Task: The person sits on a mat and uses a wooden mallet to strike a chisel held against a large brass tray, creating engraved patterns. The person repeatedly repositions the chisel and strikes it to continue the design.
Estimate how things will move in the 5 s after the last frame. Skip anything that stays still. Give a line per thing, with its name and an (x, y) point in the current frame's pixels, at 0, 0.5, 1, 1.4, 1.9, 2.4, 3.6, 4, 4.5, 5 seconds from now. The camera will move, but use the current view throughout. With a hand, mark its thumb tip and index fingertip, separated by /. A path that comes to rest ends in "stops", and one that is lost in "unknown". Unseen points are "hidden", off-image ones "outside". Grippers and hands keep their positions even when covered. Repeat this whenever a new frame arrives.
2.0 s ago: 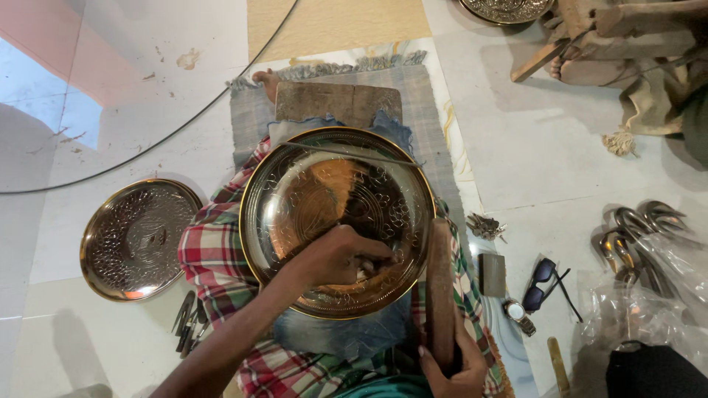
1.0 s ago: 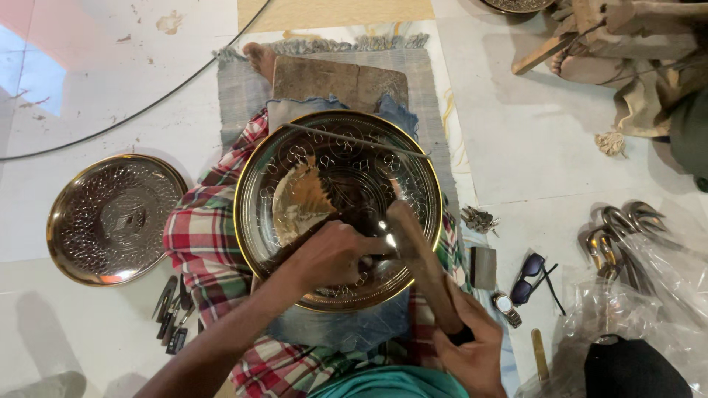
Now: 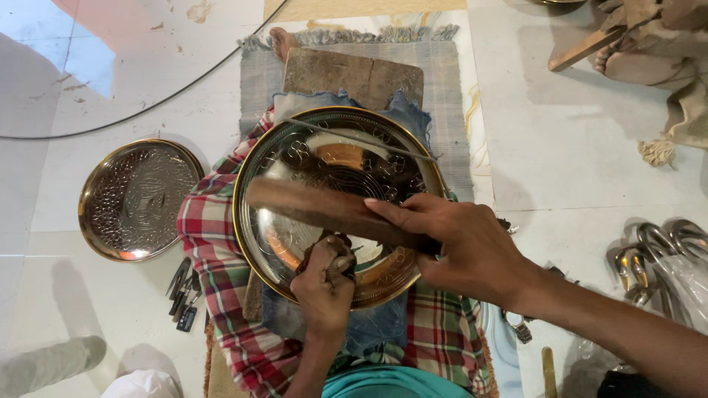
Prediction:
wooden mallet stick: (345, 216) (392, 246) (446, 281) (409, 238) (332, 226) (323, 223) (412, 287) (491, 259) (473, 258) (440, 283)
small metal chisel: (338, 263) (350, 259) (363, 261) (350, 255) (333, 270) (333, 271) (366, 275) (269, 246) (250, 207) (329, 255)
left hand: (339, 273)/(339, 250) (341, 266)/(360, 243) (336, 263)/(378, 251) (335, 267)/(354, 244) (332, 272)/(327, 255) (331, 273)/(322, 252) (357, 285)/(382, 273) (272, 239)/(280, 230) (259, 208)/(258, 194) (313, 267)/(336, 238)
right hand: (422, 257)/(359, 195) (435, 303)/(415, 265) (449, 336)/(470, 291) (447, 298)/(437, 238) (418, 261)/(344, 208) (396, 253)/(334, 202) (427, 347)/(434, 294) (434, 289)/(449, 274) (419, 290)/(434, 280) (420, 338)/(435, 305)

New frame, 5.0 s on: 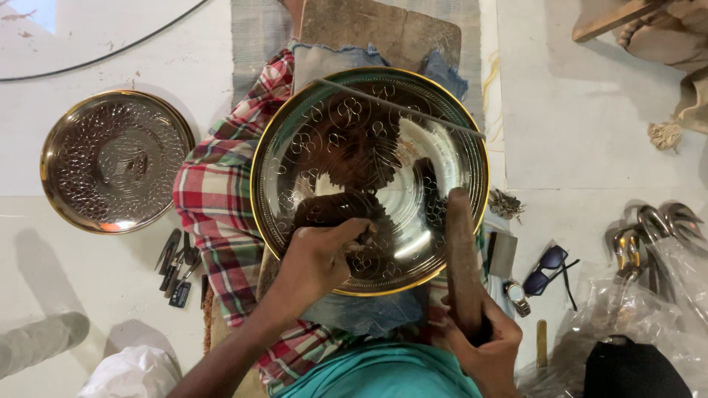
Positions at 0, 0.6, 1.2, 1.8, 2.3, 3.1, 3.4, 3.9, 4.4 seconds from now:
wooden mallet stick: (465, 265) (432, 238) (376, 205) (352, 204) (398, 227) (447, 270) (430, 291) (426, 230) (382, 207)
small metal chisel: (361, 239) (363, 245) (346, 249) (347, 254) (354, 256) (382, 261) (375, 253) (352, 243) (346, 252)
left hand: (341, 251)/(370, 221) (342, 262)/(370, 227) (347, 262)/(345, 236) (347, 257)/(343, 241) (355, 268)/(360, 239) (364, 272)/(390, 256) (362, 245)/(390, 234) (336, 259)/(356, 226) (345, 264)/(341, 228)
right hand: (443, 321)/(459, 287) (466, 293)/(472, 243) (441, 253)/(392, 183) (435, 236)/(372, 179) (466, 264)/(398, 209) (447, 327)/(458, 279) (433, 344)/(453, 297) (464, 290)/(463, 234) (455, 248)/(404, 185)

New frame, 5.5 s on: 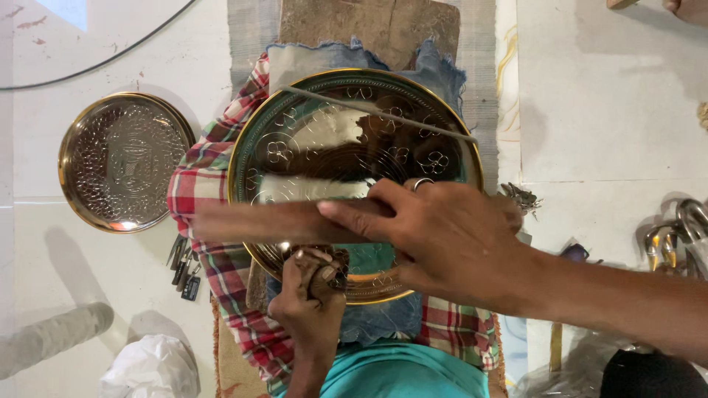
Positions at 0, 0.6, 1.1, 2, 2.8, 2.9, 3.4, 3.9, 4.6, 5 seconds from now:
wooden mallet stick: (326, 221) (359, 234) (419, 235) (426, 286) (346, 226) (340, 220) (332, 224) (350, 227) (442, 291) (432, 297)
small metal chisel: (326, 272) (334, 272) (354, 267) (362, 252) (320, 262) (320, 260) (321, 265) (324, 269) (357, 271) (365, 279)
left hand: (329, 277)/(318, 257) (329, 274)/(334, 250) (341, 292)/(359, 256) (344, 254)/(374, 241) (320, 271)/(319, 248) (317, 268)/(323, 244) (326, 271)/(320, 251) (321, 268)/(316, 254) (347, 269)/(379, 264) (352, 278)/(385, 280)
right hand: (390, 241)/(321, 201) (428, 260)/(351, 221) (445, 299)/(452, 234) (424, 338)/(449, 295) (413, 276)/(372, 206) (417, 266)/(367, 199) (403, 250)/(314, 209) (412, 250)/(342, 211) (424, 342)/(451, 300) (417, 343)/(449, 304)

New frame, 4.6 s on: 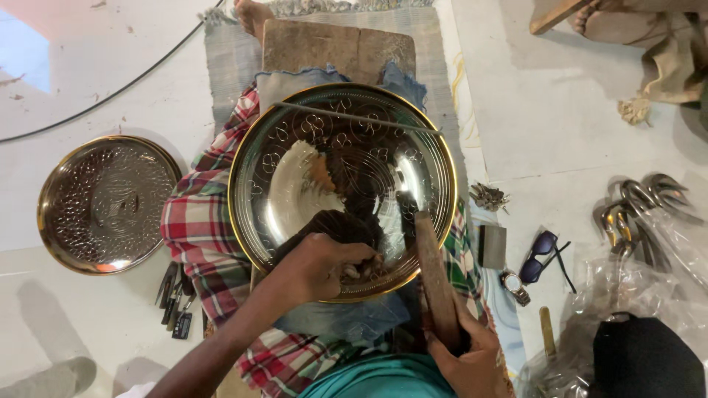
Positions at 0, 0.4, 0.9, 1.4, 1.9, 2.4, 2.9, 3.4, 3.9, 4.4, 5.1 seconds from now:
wooden mallet stick: (438, 285) (430, 291) (422, 296) (422, 272) (382, 221) (353, 199) (386, 227) (406, 244) (433, 279) (447, 288) (427, 285)
small metal chisel: (358, 268) (367, 274) (376, 282) (366, 268) (339, 264) (337, 259) (338, 264) (354, 267) (363, 268) (351, 243) (374, 263)
left hand: (348, 268)/(378, 258) (354, 276)/(386, 271) (359, 278)/(376, 284) (361, 281)/(377, 263) (333, 268)/(330, 243) (333, 271)/(332, 243) (335, 286)/(347, 248) (335, 287)/(365, 252) (338, 272)/(378, 263) (355, 250)/(367, 236) (358, 270)/(388, 263)
right hand: (429, 337)/(447, 293) (422, 338)/(446, 295) (420, 343)/(446, 318) (431, 329)/(445, 277) (438, 269)/(414, 214) (424, 237)/(366, 180) (443, 267)/(409, 215) (445, 298)/(443, 241) (433, 318)/(456, 282) (426, 325)/(451, 287) (421, 330)/(445, 288)

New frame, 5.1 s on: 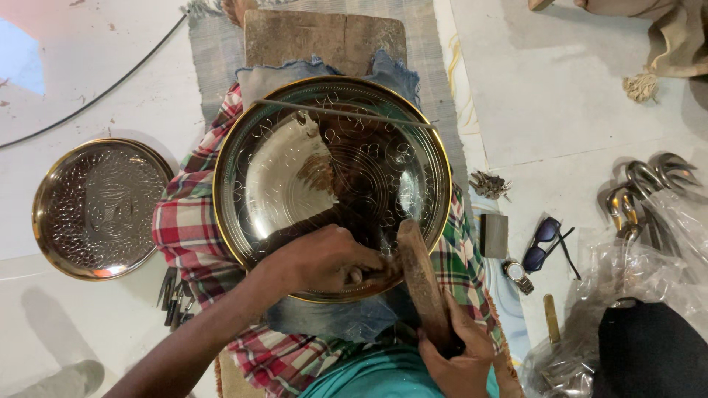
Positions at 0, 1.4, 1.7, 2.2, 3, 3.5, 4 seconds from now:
wooden mallet stick: (427, 289) (333, 199) (340, 215) (378, 229) (415, 270) (435, 289) (430, 293)
small metal chisel: (372, 272) (328, 264) (328, 270) (334, 264) (355, 268) (368, 258) (370, 264)
left hand: (355, 279)/(386, 272) (327, 268)/(325, 262) (327, 271)/(327, 264) (333, 267)/(344, 252) (343, 277)/(373, 252) (366, 274)/(377, 257) (373, 277)/(393, 260)
right hand: (422, 334)/(445, 292) (411, 238)/(356, 176) (404, 226)/(330, 202) (452, 252)/(387, 214) (453, 314)/(444, 267) (442, 342)/(455, 293) (452, 341)/(464, 298)

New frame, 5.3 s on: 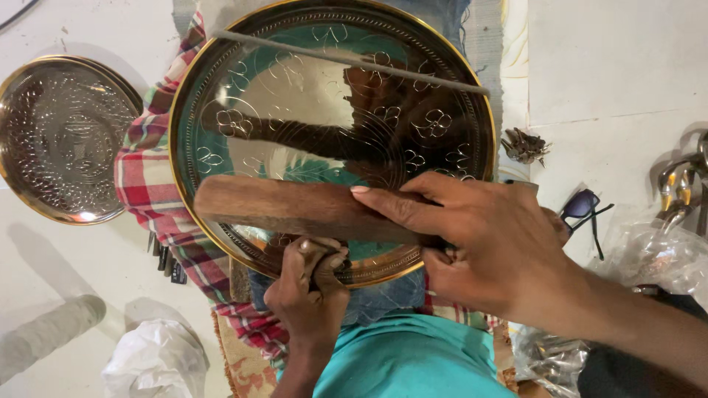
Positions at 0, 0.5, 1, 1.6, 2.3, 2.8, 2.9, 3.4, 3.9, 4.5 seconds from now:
wooden mallet stick: (337, 211) (365, 230) (380, 184) (435, 233) (452, 269) (444, 281) (491, 284) (408, 226) (336, 209) (343, 224)
small metal chisel: (325, 256) (324, 273) (347, 257) (362, 253) (375, 258) (378, 257) (381, 265) (350, 254) (333, 253) (333, 266)
left hand: (328, 253)/(318, 239) (322, 259)/(326, 246) (333, 262)/(354, 244) (338, 270)/(371, 240) (363, 276)/(390, 245) (358, 262)/(369, 258) (361, 263)/(412, 248) (337, 266)/(353, 231) (326, 245)/(326, 236) (328, 251)/(329, 244)
right hand: (432, 251)/(357, 189) (435, 262)/(359, 225) (454, 254)/(428, 163) (477, 303)/(475, 238) (449, 330)/(473, 276) (461, 324)/(481, 295) (457, 307)/(479, 281) (487, 284)/(459, 214) (440, 251)/(365, 186) (440, 249)/(335, 210)

